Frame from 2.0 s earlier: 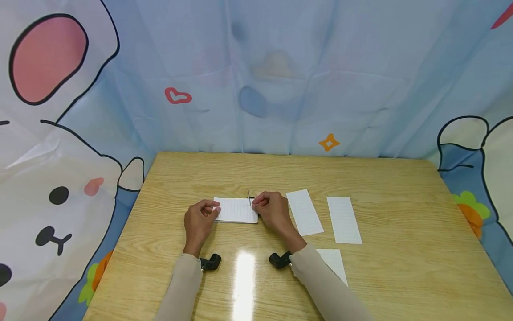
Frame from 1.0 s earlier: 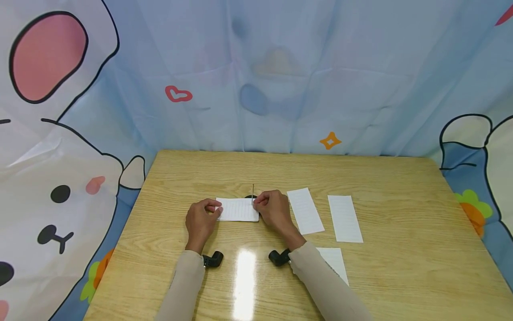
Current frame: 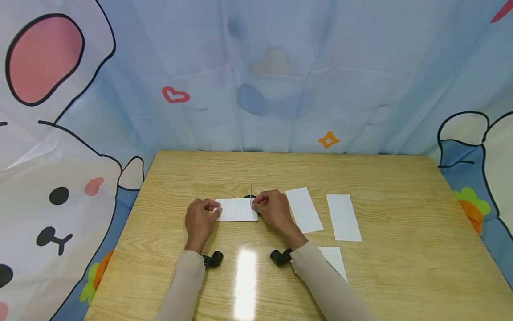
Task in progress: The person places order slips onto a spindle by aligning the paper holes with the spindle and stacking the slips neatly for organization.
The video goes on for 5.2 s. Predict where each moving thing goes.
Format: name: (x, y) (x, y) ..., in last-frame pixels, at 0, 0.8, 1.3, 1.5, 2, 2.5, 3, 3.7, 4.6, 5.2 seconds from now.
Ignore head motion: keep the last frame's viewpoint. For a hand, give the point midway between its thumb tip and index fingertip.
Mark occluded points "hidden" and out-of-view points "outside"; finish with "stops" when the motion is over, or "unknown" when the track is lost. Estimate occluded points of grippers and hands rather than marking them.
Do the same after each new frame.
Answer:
left hand: (237, 206) (244, 203) (255, 203) (258, 203) (264, 203) (273, 205) (282, 207) (294, 213) (304, 217) (313, 220)
right hand: (267, 204) (269, 203) (271, 199) (273, 198) (279, 196) (289, 193) (297, 191) (304, 189) (310, 190) (311, 192)

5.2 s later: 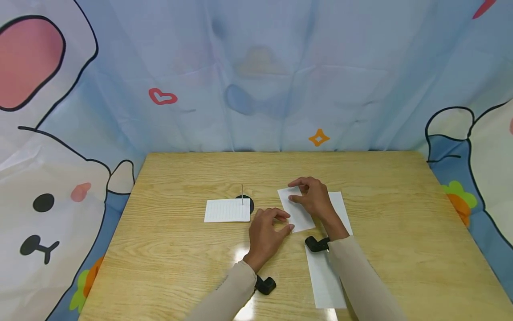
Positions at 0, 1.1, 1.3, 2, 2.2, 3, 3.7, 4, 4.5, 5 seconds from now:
white lined order slip: (296, 210) (292, 209) (292, 210) (292, 212) (292, 213) (290, 213) (287, 208) (284, 204) (278, 201) (269, 200)
left hand: (304, 219) (307, 222) (306, 222) (305, 223) (304, 223) (299, 219) (297, 214) (294, 210) (283, 203) (274, 199)
right hand: (303, 191) (302, 193) (303, 193) (306, 193) (306, 196) (315, 194) (314, 191) (312, 191) (311, 192) (307, 192)

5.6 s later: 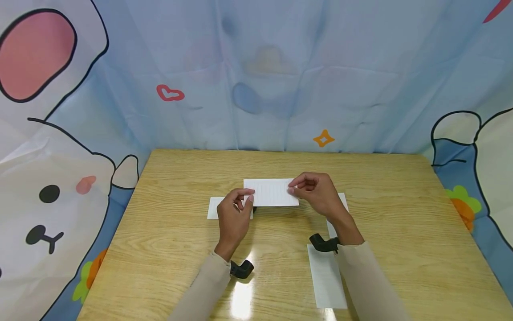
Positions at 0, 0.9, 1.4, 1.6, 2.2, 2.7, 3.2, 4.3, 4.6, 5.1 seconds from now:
white lined order slip: (271, 193) (256, 189) (250, 188) (247, 188) (237, 187) (230, 187) (226, 187) (229, 192) (228, 193) (229, 197)
left hand: (268, 194) (253, 191) (247, 189) (245, 189) (236, 188) (229, 187) (223, 188) (227, 190) (226, 191) (228, 195)
right hand: (302, 188) (289, 186) (283, 184) (281, 184) (272, 183) (264, 183) (260, 183) (261, 188) (260, 190) (262, 193)

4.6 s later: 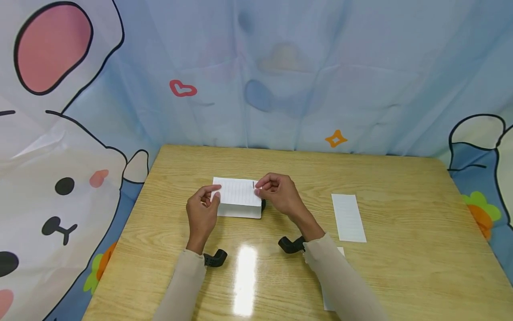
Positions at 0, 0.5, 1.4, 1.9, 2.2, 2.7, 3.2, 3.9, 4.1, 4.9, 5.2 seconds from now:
white lined order slip: (237, 192) (238, 195) (239, 204) stops
left hand: (236, 190) (238, 193) (239, 200) (239, 202) (240, 202) (239, 202) (239, 202) (240, 201) (241, 202) (255, 205) (267, 210)
right hand: (270, 189) (271, 193) (271, 200) (271, 202) (271, 203) (270, 204) (270, 205) (270, 206) (271, 206) (290, 206) (298, 208)

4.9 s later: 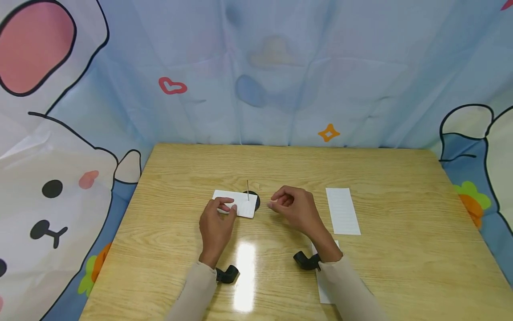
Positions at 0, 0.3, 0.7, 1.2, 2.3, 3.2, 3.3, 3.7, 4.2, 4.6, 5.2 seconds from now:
white lined order slip: (324, 290) (324, 290) (324, 290) (324, 290) (324, 290) (326, 272) (326, 272) (327, 269) (326, 269) (326, 270) (327, 276)
left hand: (250, 202) (261, 207) (275, 215) (290, 223) (315, 250) (331, 268) (331, 270) (333, 274) stops
right hand: (284, 202) (292, 204) (300, 208) (308, 216) (328, 233) (331, 239) (331, 239) (332, 239) (332, 240) (334, 241) (342, 244)

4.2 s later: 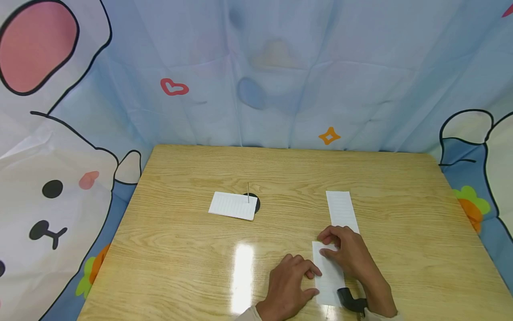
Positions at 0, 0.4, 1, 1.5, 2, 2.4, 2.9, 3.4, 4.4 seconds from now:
white lined order slip: (329, 273) (330, 273) (331, 279) (329, 276) (320, 263) (314, 254) (303, 247) (289, 238) (258, 210)
left hand: (333, 279) (332, 280) (332, 279) (332, 276) (327, 269) (317, 255) (304, 241) (289, 228) (259, 204)
right hand: (332, 243) (334, 243) (342, 247) (344, 245) (345, 239) (345, 239) (337, 239) (327, 235) (299, 205)

